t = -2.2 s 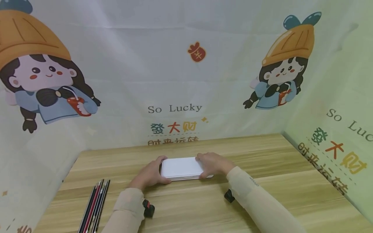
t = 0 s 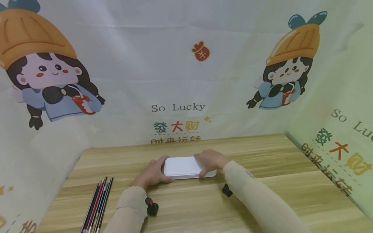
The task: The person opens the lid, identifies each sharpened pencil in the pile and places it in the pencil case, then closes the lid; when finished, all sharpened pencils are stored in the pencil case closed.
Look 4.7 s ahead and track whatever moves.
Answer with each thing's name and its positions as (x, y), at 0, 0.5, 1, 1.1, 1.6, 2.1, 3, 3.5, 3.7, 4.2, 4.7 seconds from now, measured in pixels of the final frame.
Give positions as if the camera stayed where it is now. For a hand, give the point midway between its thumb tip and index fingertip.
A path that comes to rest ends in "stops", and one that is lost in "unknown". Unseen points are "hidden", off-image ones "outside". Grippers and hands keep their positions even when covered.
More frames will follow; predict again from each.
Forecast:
left hand: (170, 165) (170, 165) (170, 165) (170, 165) (169, 164) (167, 163) (168, 163) (167, 164) (167, 164) (152, 162) (126, 165)
right hand: (193, 165) (191, 165) (192, 165) (192, 165) (190, 162) (194, 145) (201, 138) (201, 163) stops

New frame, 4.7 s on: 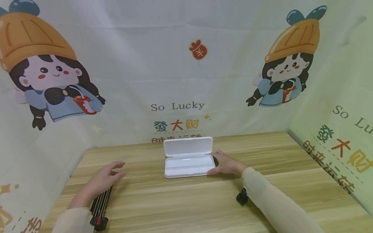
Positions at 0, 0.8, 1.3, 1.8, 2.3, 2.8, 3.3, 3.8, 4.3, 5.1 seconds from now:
long black sharpened pencil: hidden hidden (103, 204) (103, 204) (104, 202) (108, 203) (108, 203) (107, 200) (106, 196) (112, 193)
long black unsharpened pencil: (107, 202) (110, 204) (118, 204) stops
left hand: (126, 163) (128, 168) (115, 170) (113, 171) (112, 175) (114, 182) (115, 183) (114, 181) (114, 175) (117, 172)

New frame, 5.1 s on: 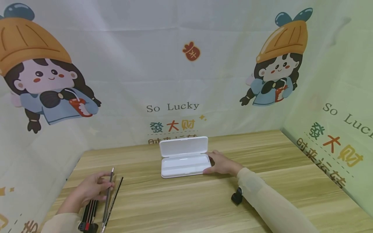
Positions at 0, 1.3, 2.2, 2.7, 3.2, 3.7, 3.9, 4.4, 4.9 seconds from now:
long black sharpened pencil: (108, 195) (122, 184) (131, 169) (134, 164) (137, 157) (141, 153) (143, 151) (150, 148) (154, 148)
left hand: (113, 173) (123, 164) (128, 151) (130, 146) (134, 142) (138, 139) (140, 138) (146, 135) (151, 136)

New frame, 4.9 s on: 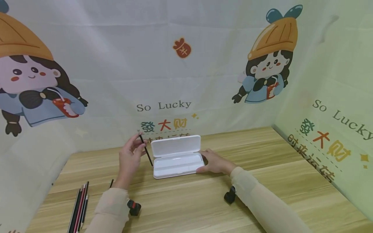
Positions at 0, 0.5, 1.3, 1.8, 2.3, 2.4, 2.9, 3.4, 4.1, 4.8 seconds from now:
long black sharpened pencil: (146, 148) (148, 149) (155, 151) (167, 150) (175, 151) (177, 160) (180, 163) stops
left hand: (142, 136) (145, 136) (154, 139) (169, 142) (175, 146) (175, 147) (166, 149) (151, 153) (125, 159) (102, 170)

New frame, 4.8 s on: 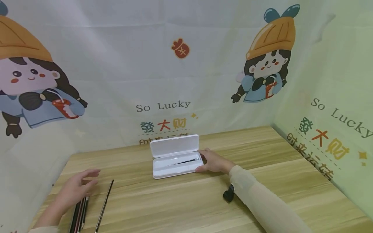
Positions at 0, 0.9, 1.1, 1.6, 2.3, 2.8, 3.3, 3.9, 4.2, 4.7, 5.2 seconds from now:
short dark blue sharpened pencil: (85, 211) (88, 211) (90, 211) (92, 211) (93, 210) (91, 208) (92, 205) (94, 201) (96, 196) (98, 189) (101, 182)
left hand: (102, 171) (101, 175) (100, 179) (101, 192) (100, 197) (97, 197) (99, 193) (101, 188) (102, 184) (104, 177) (107, 172)

